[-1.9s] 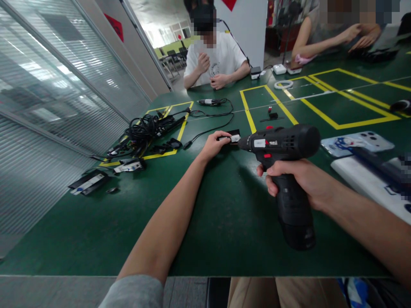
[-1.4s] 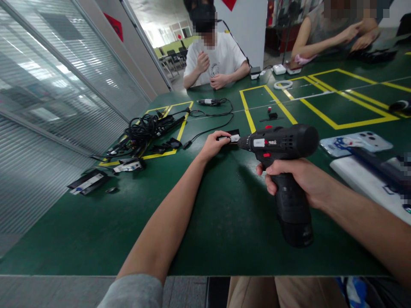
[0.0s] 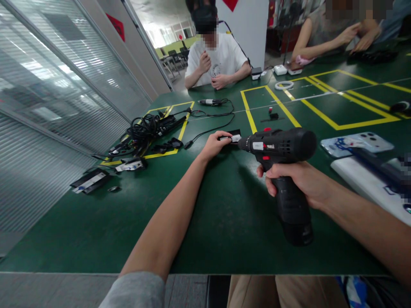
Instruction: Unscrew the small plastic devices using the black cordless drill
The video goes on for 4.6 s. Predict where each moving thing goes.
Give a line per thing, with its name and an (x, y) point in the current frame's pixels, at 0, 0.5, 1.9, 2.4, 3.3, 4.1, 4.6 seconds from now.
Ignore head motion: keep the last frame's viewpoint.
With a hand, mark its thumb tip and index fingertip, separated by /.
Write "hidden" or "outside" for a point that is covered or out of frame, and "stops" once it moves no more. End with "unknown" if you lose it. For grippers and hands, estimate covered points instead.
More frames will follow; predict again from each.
black cordless drill: (285, 163) (285, 164) (276, 166) (276, 166) (276, 162) stops
right hand: (264, 174)/(263, 176) (264, 174)/(262, 177) (256, 181)/(258, 182) (257, 181)/(259, 183) (257, 178)/(258, 180) stops

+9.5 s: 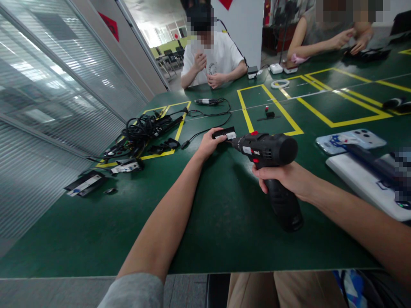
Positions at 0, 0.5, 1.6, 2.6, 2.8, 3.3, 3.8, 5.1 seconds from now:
black cordless drill: (272, 160) (272, 160) (273, 160) (273, 159) (273, 159) (273, 159) (273, 159) (266, 172)
right hand: (252, 173)/(254, 174) (252, 174)/(254, 175) (251, 173)/(253, 174) (251, 174)/(254, 175) (252, 173)/(254, 175) (251, 171)/(253, 176) (251, 172)/(253, 175) (250, 184)/(248, 176)

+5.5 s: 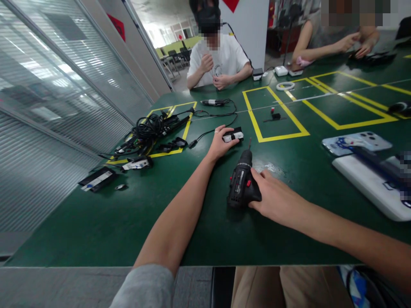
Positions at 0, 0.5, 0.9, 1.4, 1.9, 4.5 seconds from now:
black cordless drill: (243, 185) (259, 193) stops
small black plastic device with white label: (234, 136) (234, 137) (234, 137) (235, 134) (234, 136) (94, 223)
left hand: (237, 141)/(233, 131) (234, 144)/(234, 133) (235, 143)/(234, 133) (243, 145)/(244, 131) (242, 148)/(236, 130) unknown

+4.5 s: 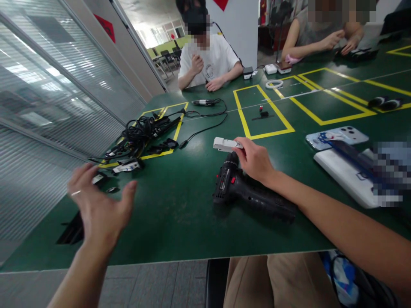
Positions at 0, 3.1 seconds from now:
silver-grey device cover: (225, 145) (76, 215)

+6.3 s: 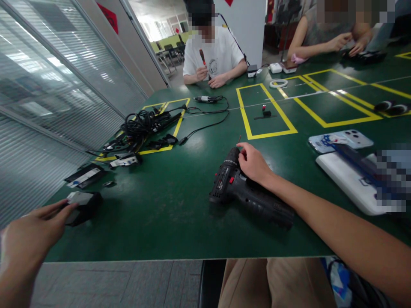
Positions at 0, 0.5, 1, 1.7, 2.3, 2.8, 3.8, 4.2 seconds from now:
black cordless drill: (243, 191) (243, 191) (243, 191) (226, 183) (232, 177) (272, 138) (271, 153) (270, 156)
small black plastic device with white label: hidden hidden (101, 204) (222, 136) (226, 135) (225, 135) (222, 135) (222, 135)
right hand: (241, 154)/(236, 146) (241, 154)/(236, 146) (240, 155)/(235, 145) (230, 195)/(227, 158) (244, 190)/(238, 156) (253, 145)/(255, 144) (250, 162)/(250, 161) (248, 168)/(250, 171)

